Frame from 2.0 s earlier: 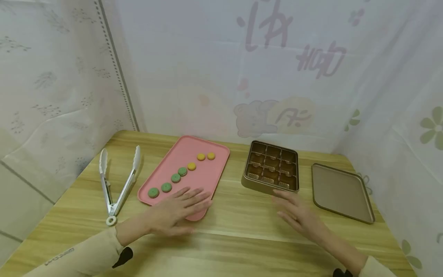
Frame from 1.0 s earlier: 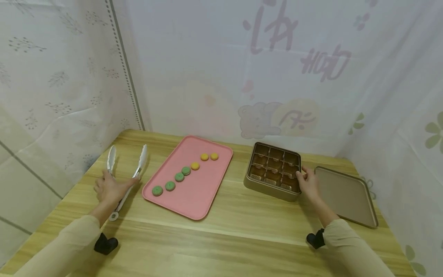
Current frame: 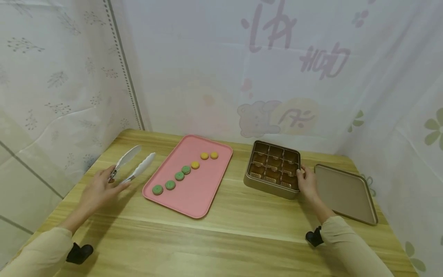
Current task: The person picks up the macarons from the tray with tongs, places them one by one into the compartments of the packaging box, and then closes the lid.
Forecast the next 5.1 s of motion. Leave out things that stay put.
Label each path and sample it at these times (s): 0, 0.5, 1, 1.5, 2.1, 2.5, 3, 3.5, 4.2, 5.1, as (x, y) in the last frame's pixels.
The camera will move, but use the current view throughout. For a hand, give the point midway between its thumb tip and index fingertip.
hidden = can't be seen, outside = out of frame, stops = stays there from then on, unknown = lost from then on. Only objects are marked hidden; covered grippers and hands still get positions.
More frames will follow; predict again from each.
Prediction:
white-tipped metal tongs: (116, 178) (113, 192) (108, 203) (110, 199) (113, 194) (114, 194) (113, 193) (133, 181) (205, 168) (228, 166)
green macaron: (158, 189) (158, 189) (158, 189) (158, 189) (158, 189) (158, 188) (159, 184) (180, 171) (238, 163) (259, 166)
left hand: (116, 175) (112, 191) (106, 204) (110, 201) (116, 197) (117, 197) (116, 194) (136, 183) (203, 171) (227, 170)

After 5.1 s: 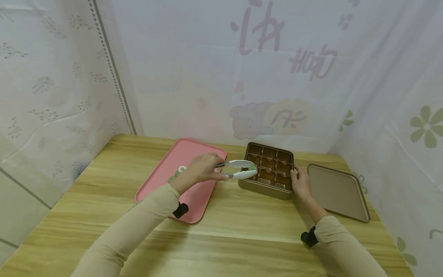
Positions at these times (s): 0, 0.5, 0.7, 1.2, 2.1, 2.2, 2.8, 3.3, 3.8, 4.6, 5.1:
white-tipped metal tongs: (221, 169) (225, 167) (225, 167) (225, 168) (180, 186) (164, 192) (123, 207) (123, 208) (123, 207) (144, 194) (193, 178)
green macaron: (253, 168) (253, 168) (253, 169) (252, 172) (250, 177) stops
green macaron: (163, 190) (163, 190) (163, 190) (163, 190) (163, 190) (163, 190) (163, 190) (163, 190) (164, 189) (185, 173) (227, 166)
left hand: (220, 173) (222, 175) (224, 174) (223, 174) (179, 189) (164, 193) (124, 207) (123, 209) (124, 208) (146, 194) (192, 181)

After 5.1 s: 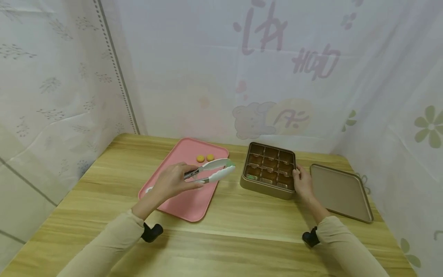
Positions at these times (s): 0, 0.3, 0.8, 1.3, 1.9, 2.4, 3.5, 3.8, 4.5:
white-tipped metal tongs: (195, 177) (218, 175) (237, 174) (243, 172) (245, 172) (244, 172) (202, 188) (176, 193) (139, 198)
green macaron: (229, 165) (251, 166) (269, 170) (271, 172) (272, 173) hidden (267, 181) stops
left hand: (194, 180) (217, 178) (236, 177) (239, 178) (244, 175) (244, 175) (201, 190) (174, 194) (139, 197)

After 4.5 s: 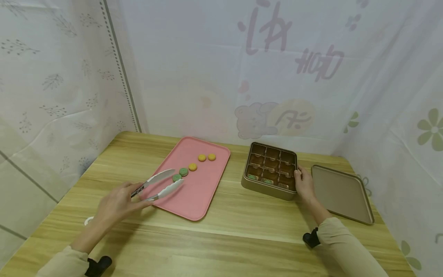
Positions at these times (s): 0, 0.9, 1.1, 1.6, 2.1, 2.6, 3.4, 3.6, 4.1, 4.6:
white-tipped metal tongs: (141, 196) (141, 195) (141, 195) (145, 194) (164, 185) (201, 176) (247, 178) (253, 179) (258, 180) (258, 180)
green macaron: (176, 178) (177, 177) (177, 177) (181, 174) (200, 166) (234, 162) (279, 172) (284, 175) (288, 178) (288, 178)
left hand: (141, 195) (141, 195) (141, 195) (144, 192) (164, 186) (199, 179) (246, 180) (251, 180) (256, 183) (256, 184)

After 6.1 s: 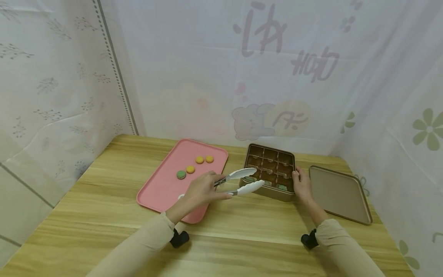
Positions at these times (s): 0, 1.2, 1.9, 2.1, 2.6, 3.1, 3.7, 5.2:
white-tipped metal tongs: (225, 187) (147, 191) (148, 189) (148, 189) (151, 187) (170, 178) (201, 170) (227, 165)
green macaron: (181, 175) (181, 175) (182, 173) (182, 173) (185, 168) (203, 160) (232, 155) (254, 159)
left hand: (223, 188) (145, 191) (147, 189) (147, 189) (149, 185) (168, 179) (199, 171) (223, 171)

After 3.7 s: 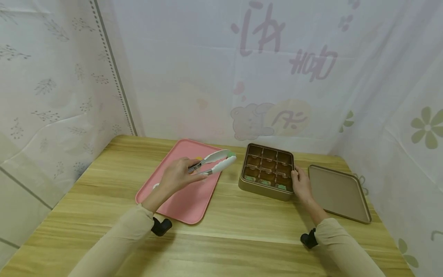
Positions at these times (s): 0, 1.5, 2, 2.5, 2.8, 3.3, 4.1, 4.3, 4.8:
white-tipped metal tongs: (199, 170) (226, 165) (226, 164) (226, 166) (217, 169) (187, 179) (158, 184) stops
green macaron: (230, 155) (253, 159) (253, 159) (252, 163) stops
left hand: (198, 171) (222, 171) (225, 168) (223, 171) (214, 173) (185, 181) (156, 184) stops

